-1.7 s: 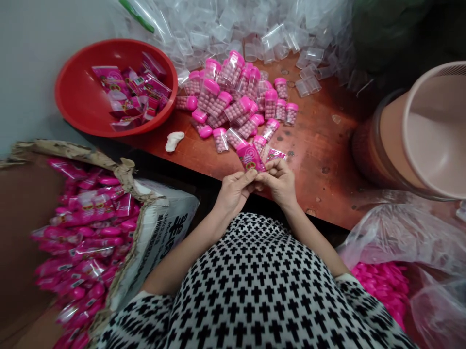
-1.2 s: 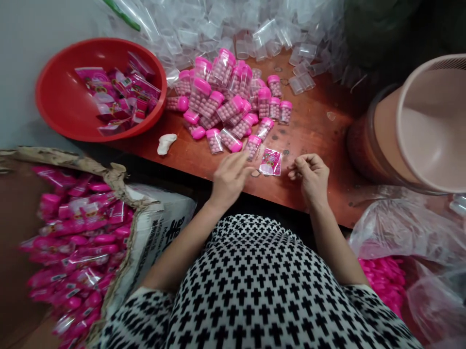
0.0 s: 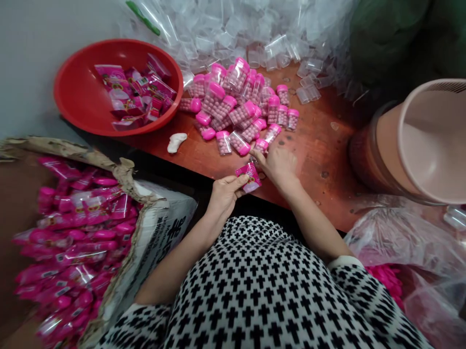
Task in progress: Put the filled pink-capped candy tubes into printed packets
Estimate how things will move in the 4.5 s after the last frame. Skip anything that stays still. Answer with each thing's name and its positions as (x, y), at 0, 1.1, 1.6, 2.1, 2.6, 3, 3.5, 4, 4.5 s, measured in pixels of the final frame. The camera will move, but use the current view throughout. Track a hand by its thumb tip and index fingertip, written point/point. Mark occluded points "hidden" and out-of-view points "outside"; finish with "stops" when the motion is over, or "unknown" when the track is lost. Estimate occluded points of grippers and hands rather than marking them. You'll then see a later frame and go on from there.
pink printed packet: (248, 176) (245, 174) (228, 160) (233, 160) (242, 154) (249, 149) (255, 144) (264, 163) (247, 147)
pink-capped candy tube: (260, 148) (256, 150) (263, 156) (254, 175) (254, 174) (256, 171) (258, 170) (261, 179) (251, 168)
left hand: (252, 175)/(248, 180) (251, 174)/(248, 179) (229, 159)/(229, 162) (238, 154)/(239, 161) (252, 157)/(248, 166) (258, 159)/(254, 163) (261, 158)/(259, 164) (266, 178)/(260, 187) (252, 156)/(252, 164)
right hand: (253, 149)/(270, 153) (250, 154)/(256, 152) (264, 157)/(261, 163) (257, 179)/(255, 177) (256, 179)/(253, 175) (258, 176)/(254, 171) (259, 172)/(256, 170) (269, 156)/(267, 157) (255, 180)/(258, 175)

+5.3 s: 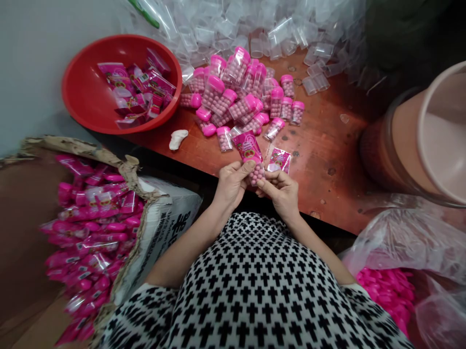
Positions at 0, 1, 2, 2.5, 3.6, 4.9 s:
pink printed packet: (248, 149) (244, 158) (220, 168) (49, 211) stops
pink-capped candy tube: (256, 171) (252, 177) (230, 174) hidden hidden hidden
pink printed packet: (279, 160) (279, 160) (279, 160) (279, 160) (262, 166) (246, 147)
pink-capped candy tube: (275, 129) (275, 129) (275, 129) (275, 129) (273, 130) (270, 167)
left hand: (258, 161)/(256, 167) (262, 168)/(260, 171) (230, 175)/(235, 174) (274, 171)/(276, 158) (269, 166)/(262, 173) (245, 142)/(246, 147)
right hand: (256, 181)/(262, 178) (254, 188)/(259, 186) (246, 185)/(255, 178) (303, 156)/(302, 162) (274, 125)/(286, 133) (272, 171)/(270, 171)

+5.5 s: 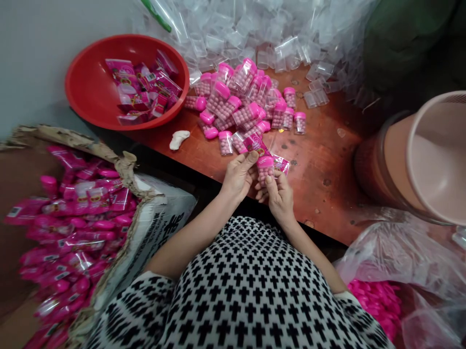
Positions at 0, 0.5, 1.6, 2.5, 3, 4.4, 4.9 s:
pink printed packet: (256, 147) (264, 150) (254, 157) hidden hidden hidden hidden
pink printed packet: (281, 165) (281, 165) (281, 165) (281, 165) (293, 165) (266, 165) (266, 160)
pink-capped candy tube: (300, 122) (300, 122) (300, 122) (300, 122) (300, 122) (278, 178) (274, 177)
left hand: (263, 149)/(257, 156) (272, 157)/(265, 165) (265, 166)/(258, 173) (278, 174)/(281, 166) (284, 173)/(285, 163) (264, 154)/(259, 158) (271, 156)/(267, 159)
right hand: (267, 175)/(265, 175) (269, 174)/(266, 177) (265, 182)/(263, 174) (301, 168)/(298, 171) (291, 164)/(297, 158) (273, 187)/(281, 185) (268, 184)/(277, 183)

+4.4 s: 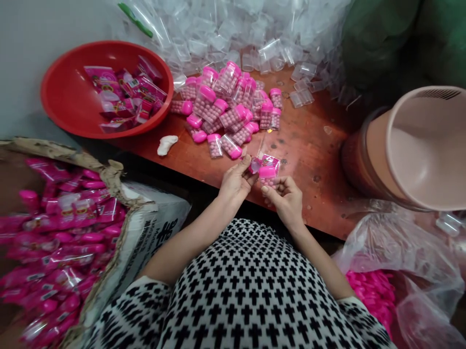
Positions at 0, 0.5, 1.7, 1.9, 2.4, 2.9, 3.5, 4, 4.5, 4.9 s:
pink printed packet: (254, 166) (252, 160) (266, 156) (264, 156) (257, 159) hidden hidden hidden hidden hidden
pink printed packet: (272, 162) (272, 162) (272, 162) (272, 162) (272, 162) (272, 162) (272, 162) (272, 162) (263, 165) (253, 167)
left hand: (252, 155)/(248, 159) (258, 156)/(256, 160) (277, 169)/(269, 174) (277, 166)/(269, 173) (267, 170)/(262, 176) (95, 181)/(150, 153) (269, 170)/(272, 167) (271, 169)/(274, 166) (267, 163)/(264, 167) (261, 165)/(257, 170)
right hand: (262, 187)/(271, 185) (258, 185)/(267, 183) (262, 180)/(272, 181) (260, 180)/(271, 180) (264, 185)/(267, 177) (280, 167)/(280, 170) (288, 165)/(288, 171) (284, 168)/(285, 172) (266, 162)/(273, 152) (276, 117)/(281, 119)

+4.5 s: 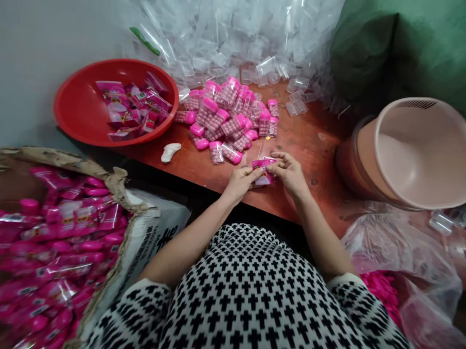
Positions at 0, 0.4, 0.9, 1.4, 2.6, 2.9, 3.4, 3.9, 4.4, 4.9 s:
pink printed packet: (264, 170) (254, 170) (248, 165) (241, 159) (254, 153) (255, 151) (262, 151) (257, 156) (159, 173) hidden
pink-capped candy tube: (273, 126) (274, 126) (288, 134) (277, 162) (262, 175) (260, 175) (263, 174) (262, 173) (167, 176) hidden
left hand: (267, 168)/(265, 172) (262, 169)/(257, 174) (251, 164)/(251, 170) (240, 154)/(240, 158) (267, 161)/(257, 173) (266, 162)/(259, 168) (272, 165)/(263, 173) (268, 166)/(260, 172) (168, 175)/(187, 169) (172, 153)/(169, 153)
right hand: (266, 167)/(272, 157) (274, 125)/(279, 127) (286, 133)/(295, 129) (279, 158)/(276, 165) (263, 175)/(260, 179) (262, 177)/(260, 177) (266, 175)/(262, 176) (268, 178)/(265, 172) (251, 177)/(251, 176) (278, 167)/(278, 173)

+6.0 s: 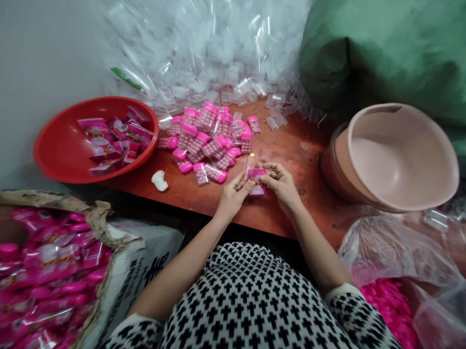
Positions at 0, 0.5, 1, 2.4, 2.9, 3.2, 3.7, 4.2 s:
pink printed packet: (256, 180) (228, 186) (225, 180) (240, 171) (230, 173) (226, 184) hidden hidden
pink-capped candy tube: (254, 124) (253, 123) (274, 135) (249, 194) (240, 190) (234, 196) hidden hidden
left hand: (258, 184)/(256, 175) (236, 177)/(234, 185) (223, 172)/(220, 174) (248, 182)/(244, 189) (241, 181)/(239, 185) (241, 196)/(239, 198) (242, 191)/(239, 180) (255, 187)/(258, 182)
right hand: (258, 177)/(263, 169) (252, 119)/(257, 119) (269, 137)/(271, 145) (246, 194)/(246, 196) (249, 197)/(249, 187) (237, 195)/(245, 191) (273, 179)/(274, 184) (264, 181)/(268, 178)

